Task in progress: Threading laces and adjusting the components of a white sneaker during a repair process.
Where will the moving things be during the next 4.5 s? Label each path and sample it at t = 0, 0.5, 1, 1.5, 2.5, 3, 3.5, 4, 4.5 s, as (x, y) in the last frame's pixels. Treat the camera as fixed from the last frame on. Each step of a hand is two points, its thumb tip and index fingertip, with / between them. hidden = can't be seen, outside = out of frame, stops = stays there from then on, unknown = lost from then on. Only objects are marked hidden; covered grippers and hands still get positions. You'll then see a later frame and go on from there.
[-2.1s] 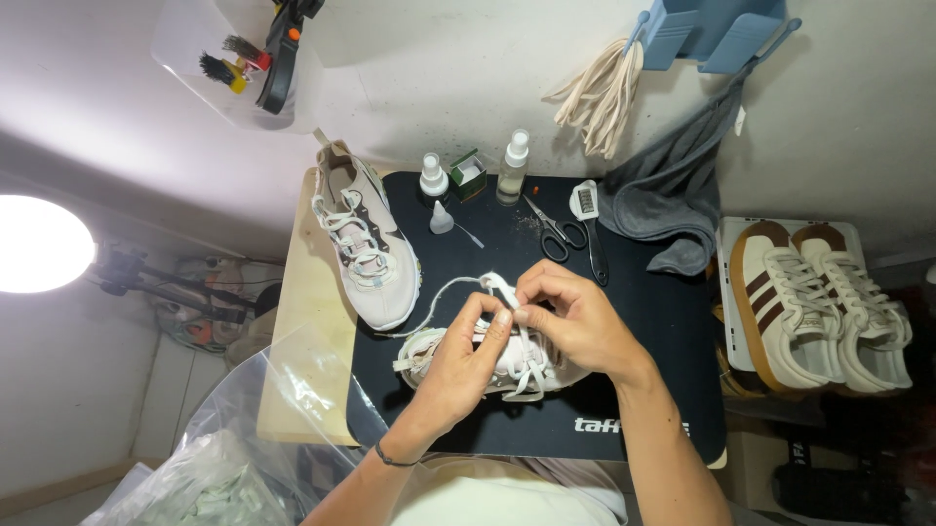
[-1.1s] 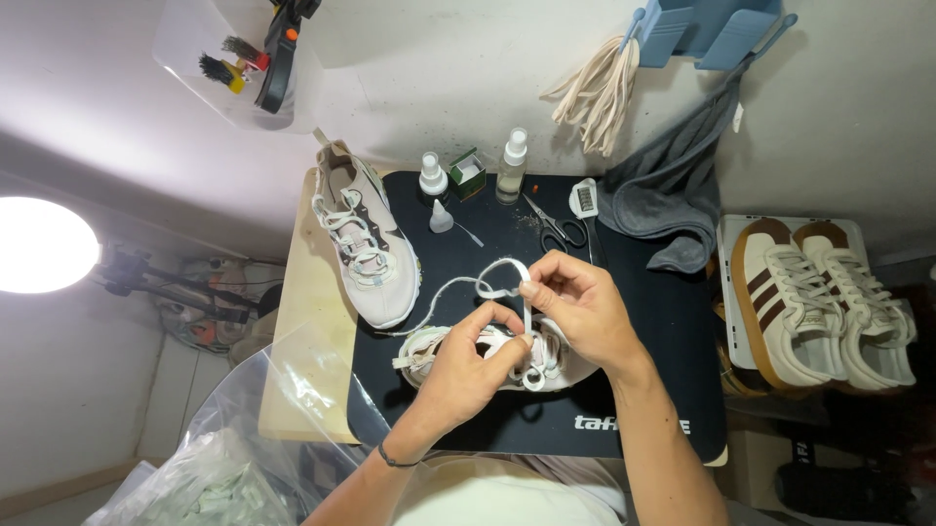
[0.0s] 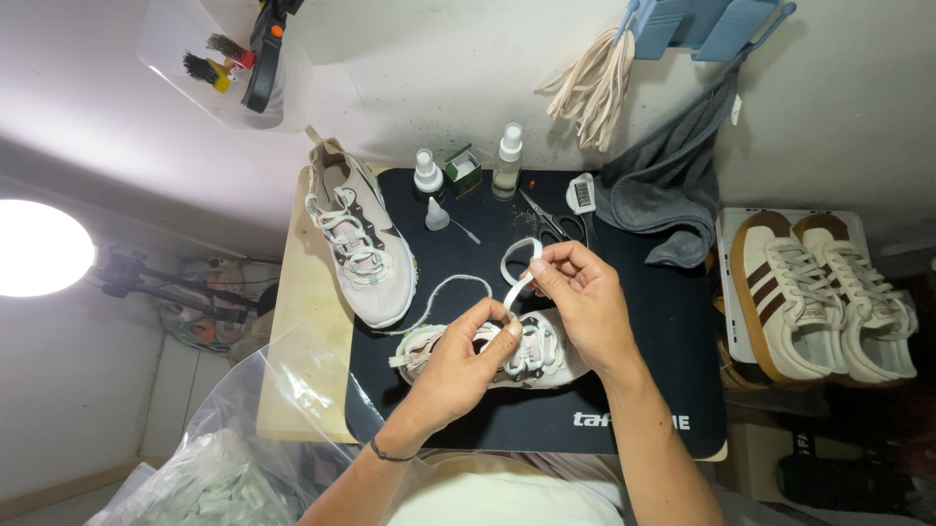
white shoelace: (518, 288) (504, 286) (508, 302) (517, 307) (528, 292) (520, 287) (540, 278) (538, 284) (549, 271)
left hand: (519, 328)/(520, 336) (511, 323)/(512, 334) (504, 321)/(513, 320) (498, 332)/(514, 316) (502, 354)/(513, 310) (502, 285)/(513, 290) (551, 288)/(555, 280) (523, 232)/(506, 235) (559, 306)/(527, 305)
right hand: (532, 262)/(532, 263) (535, 281)/(529, 270) (518, 337)/(508, 330) (503, 347)/(513, 342) (526, 261)/(516, 271) (516, 268)/(501, 278) (529, 307)/(518, 324) (553, 333)/(546, 355) (552, 282)/(534, 292)

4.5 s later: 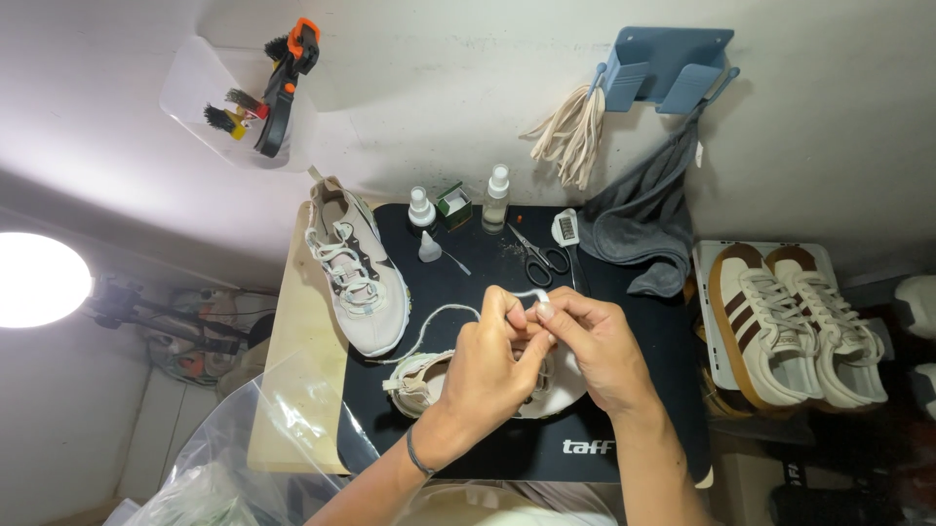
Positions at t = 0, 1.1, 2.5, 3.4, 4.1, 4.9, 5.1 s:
white shoelace: (535, 298) (550, 301) (514, 353) (504, 355) (496, 352) (494, 347) (492, 344)
left hand: (546, 331)/(515, 330) (524, 310)/(529, 301) (473, 354)/(483, 343) (483, 359)/(485, 353) (489, 350)/(482, 352) (481, 345)/(481, 353) (478, 336)/(483, 343)
right hand: (538, 308)/(522, 319) (587, 294)/(588, 318) (533, 355)/(530, 360) (513, 364)/(509, 366) (500, 348)/(498, 348) (502, 356)/(497, 349) (497, 356)/(497, 349)

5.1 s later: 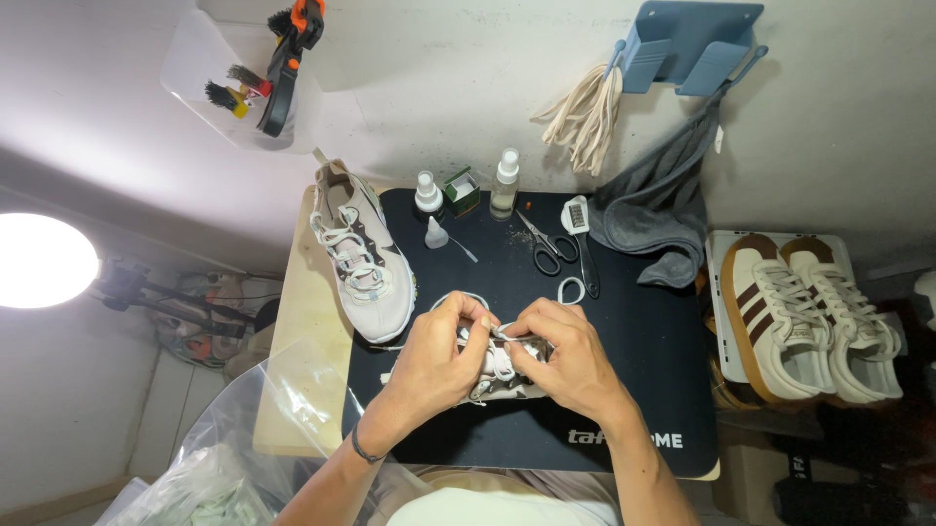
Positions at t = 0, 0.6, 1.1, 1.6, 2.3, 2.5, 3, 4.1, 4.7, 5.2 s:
white shoelace: (499, 335) (499, 336) (495, 330) (499, 336) (484, 329) (503, 336) (493, 329) (468, 321) stops
left hand: (485, 326)/(490, 333) (493, 325)/(489, 311) (473, 297)/(483, 317) (509, 337)/(495, 314) (452, 284)/(457, 297) (511, 323)/(499, 315) (492, 322)/(484, 332) (479, 358)/(465, 371) (489, 359)/(502, 352) (487, 369)/(492, 342)
right hand: (504, 346)/(504, 340) (503, 342)/(507, 340) (503, 340)/(512, 341) (504, 340)/(513, 339) (511, 340)/(516, 344) (521, 328)/(518, 343) (527, 347)/(515, 333) (529, 337)/(520, 336) (533, 328)/(523, 325) (536, 329)/(522, 322)

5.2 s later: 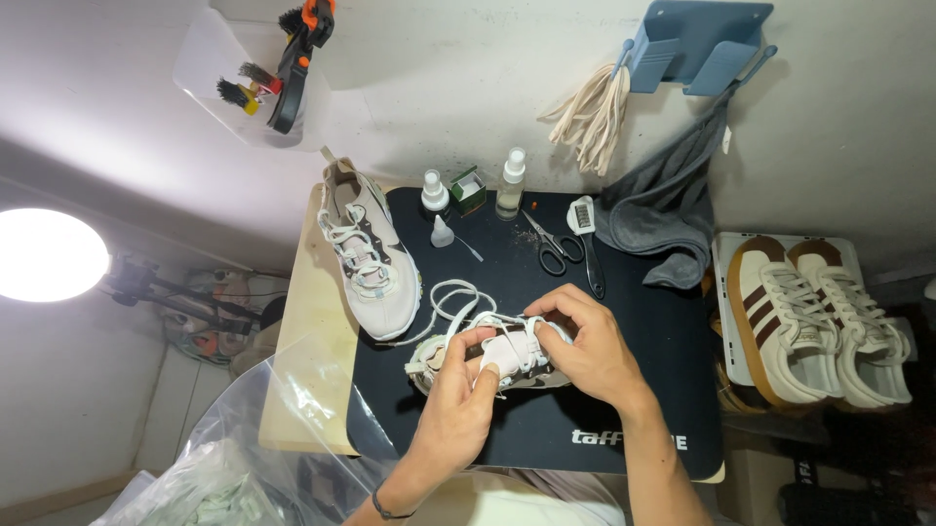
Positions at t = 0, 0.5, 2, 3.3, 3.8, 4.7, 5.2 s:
white shoelace: (474, 314) (473, 319) (528, 289) (499, 360) (526, 359) (561, 285) (499, 364)
left hand: (492, 365)/(496, 339) (489, 385)/(483, 334) (491, 323)/(495, 320) (515, 403)/(520, 409) (493, 400)/(509, 403) (518, 312)/(520, 310) (517, 327)/(515, 338)
right hand: (541, 326)/(527, 320) (496, 320)/(472, 313) (580, 299)/(569, 276) (534, 323)/(521, 347) (564, 303)/(547, 313) (590, 285)/(591, 268) (546, 387)/(542, 390)

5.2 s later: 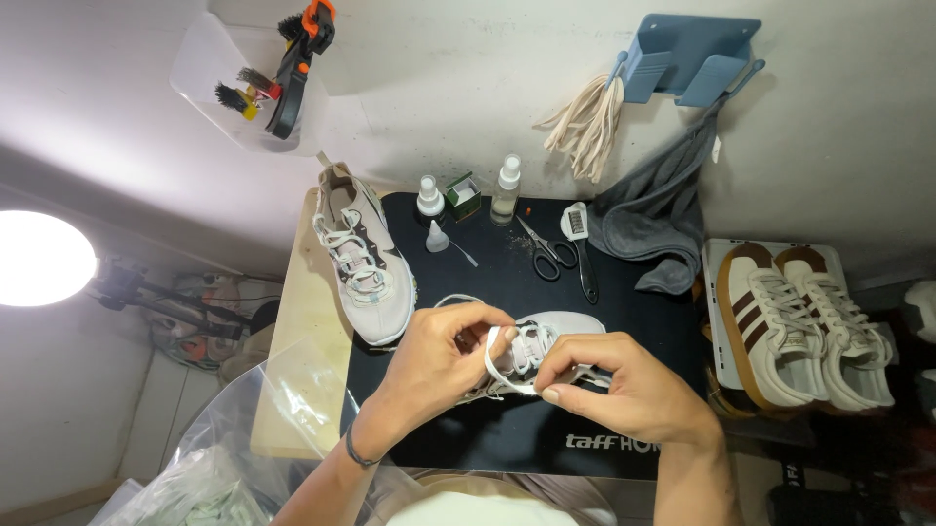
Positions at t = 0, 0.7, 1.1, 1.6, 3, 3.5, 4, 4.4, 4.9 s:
white shoelace: (497, 368) (513, 366) (512, 342) (510, 324) (553, 311) (527, 330) (548, 343) (545, 355) (540, 360)
left hand: (515, 332)/(513, 342) (529, 421)/(528, 432) (519, 382)/(528, 383) (520, 348)/(541, 343) (537, 391)/(540, 406) (531, 350)/(543, 343) (496, 357)/(501, 345) (493, 401)/(497, 369) (485, 395)/(491, 392)
right hand: (543, 391)/(540, 394) (513, 372)/(514, 392) (544, 335)/(517, 351) (524, 355)/(502, 343) (575, 280)/(553, 279) (523, 374)/(513, 379) (531, 369)/(530, 374) (522, 371)/(519, 381) (514, 374)/(515, 386)

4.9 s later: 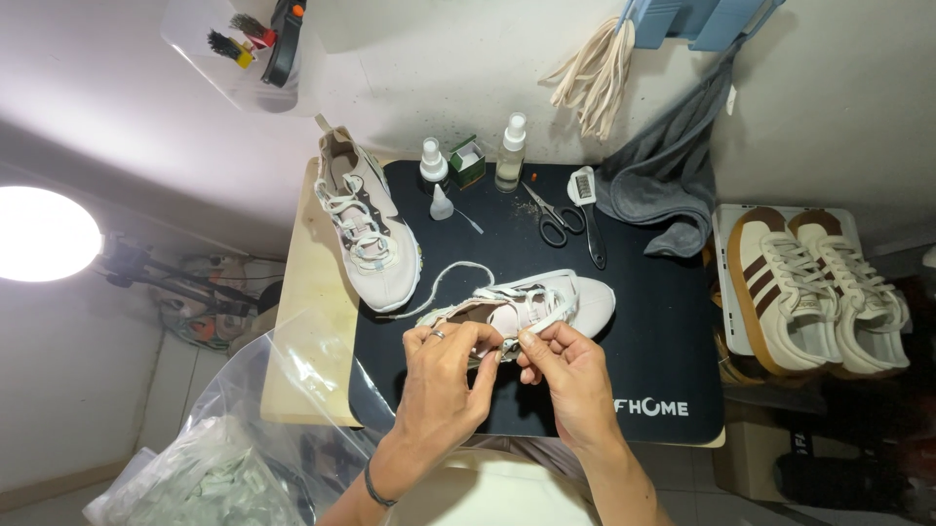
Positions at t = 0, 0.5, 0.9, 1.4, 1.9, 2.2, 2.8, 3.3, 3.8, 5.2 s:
white shoelace: (547, 320) (544, 320) (544, 319) (542, 322) (535, 321) (526, 326) (532, 317) (510, 326) (524, 319) (507, 322)
left hand: (492, 353)/(497, 351) (495, 355)/(498, 348) (494, 353)/(499, 346) (493, 352)/(498, 344) (487, 351)/(495, 357) (469, 339)/(474, 341) (493, 343)/(491, 332) (456, 321)/(458, 328) (493, 341)/(485, 336) (483, 323)/(470, 328)
right hand: (520, 335)/(522, 347) (525, 333)/(522, 349) (527, 329)/(529, 354) (520, 334)/(522, 360) (518, 335)/(520, 352) (517, 332)/(514, 337) (520, 331)/(517, 343) (520, 338)/(514, 348) (527, 334)/(524, 353) (531, 335)/(519, 327)

